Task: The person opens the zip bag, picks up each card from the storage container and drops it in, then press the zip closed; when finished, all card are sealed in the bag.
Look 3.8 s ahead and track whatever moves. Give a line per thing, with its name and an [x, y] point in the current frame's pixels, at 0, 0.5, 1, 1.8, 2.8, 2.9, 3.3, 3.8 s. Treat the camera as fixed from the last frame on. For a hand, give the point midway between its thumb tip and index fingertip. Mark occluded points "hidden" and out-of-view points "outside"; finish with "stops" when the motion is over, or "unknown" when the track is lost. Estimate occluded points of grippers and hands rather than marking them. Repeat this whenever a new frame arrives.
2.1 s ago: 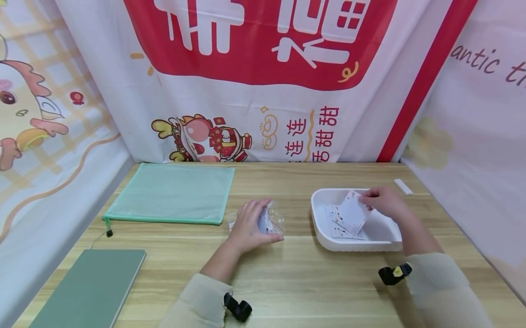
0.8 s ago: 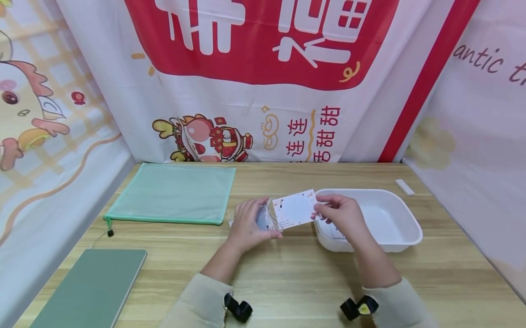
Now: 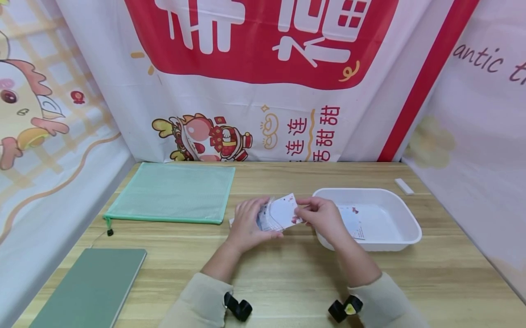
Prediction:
white and blue patterned card: [277, 213] [271, 215] [264, 218] hidden hidden hidden hidden hidden
right hand: [292, 206] [284, 210] [273, 216] [296, 203] [345, 207] [345, 208] [345, 209] [347, 202]

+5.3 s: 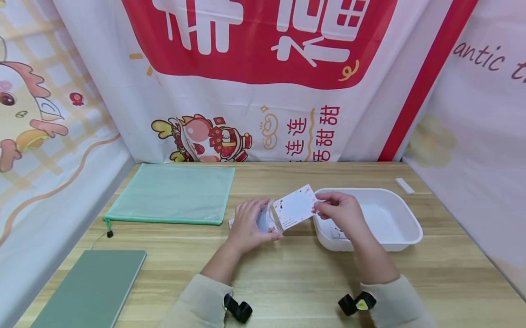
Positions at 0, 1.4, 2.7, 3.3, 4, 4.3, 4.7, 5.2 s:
white and blue patterned card: [295, 207] [268, 217] hidden hidden hidden hidden hidden hidden
white and blue patterned card: [338, 231] [338, 231] [338, 231] [344, 222] [344, 219] [341, 215] [338, 201] [328, 191]
right hand: [312, 200] [280, 215] [327, 197] [343, 208] [344, 208] [345, 202] [350, 196] [344, 187]

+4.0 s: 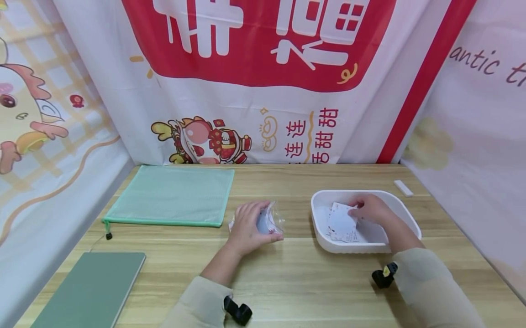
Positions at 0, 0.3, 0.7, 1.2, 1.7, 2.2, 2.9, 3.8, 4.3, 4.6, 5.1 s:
white and blue patterned card: [343, 220] [340, 216] [337, 202] [328, 193] [299, 202] [291, 206] [292, 208] [286, 212] [274, 216] [268, 218] [262, 221]
right hand: [343, 210] [344, 204] [349, 198] [343, 188] [317, 196] [308, 202] [309, 203] [299, 207] [289, 213] [279, 218] [271, 222]

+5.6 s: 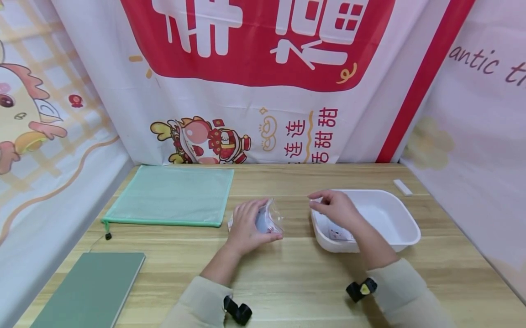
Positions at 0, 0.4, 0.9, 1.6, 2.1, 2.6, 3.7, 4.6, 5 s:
white and blue patterned card: [339, 229] [339, 229] [343, 224] [341, 223] [340, 217] [334, 203] [292, 207] [282, 211] [272, 215]
right hand: [305, 202] [330, 205] [332, 214] [333, 214] [338, 203] [341, 193] [307, 197] [294, 204] [286, 211]

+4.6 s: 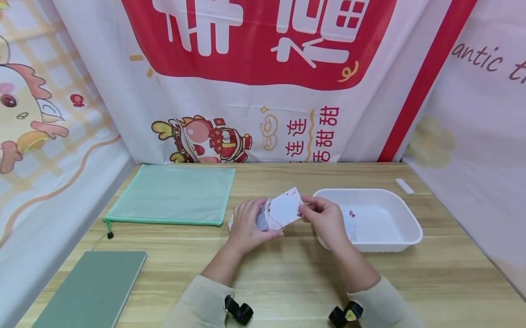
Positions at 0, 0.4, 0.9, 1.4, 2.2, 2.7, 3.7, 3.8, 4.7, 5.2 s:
white and blue patterned card: [282, 210] [272, 215] [266, 218] [263, 220] hidden hidden hidden hidden hidden hidden
white and blue patterned card: [348, 223] [348, 223] [348, 223] [348, 223] [348, 223] [342, 222] [344, 222] [343, 221] [342, 205] [321, 193]
right hand: [295, 203] [287, 210] [276, 218] [271, 220] [330, 197] [341, 211] [343, 210] [344, 209] [350, 193] [338, 186]

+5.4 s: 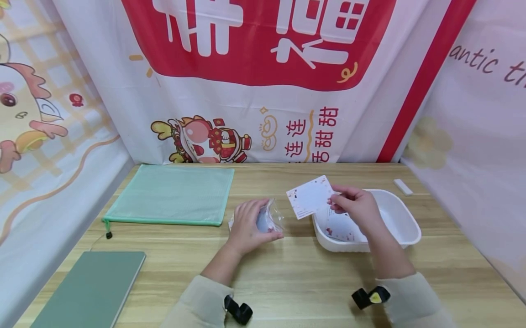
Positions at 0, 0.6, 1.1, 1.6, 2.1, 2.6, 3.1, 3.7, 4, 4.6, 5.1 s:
white and blue patterned card: [311, 197] [295, 207] [292, 207] [292, 206] [280, 213] [273, 215] [264, 218] hidden hidden hidden hidden
right hand: [328, 190] [311, 199] [305, 201] [307, 200] [295, 208] [287, 212] [273, 219] [295, 205] [324, 200] [335, 213] [337, 212]

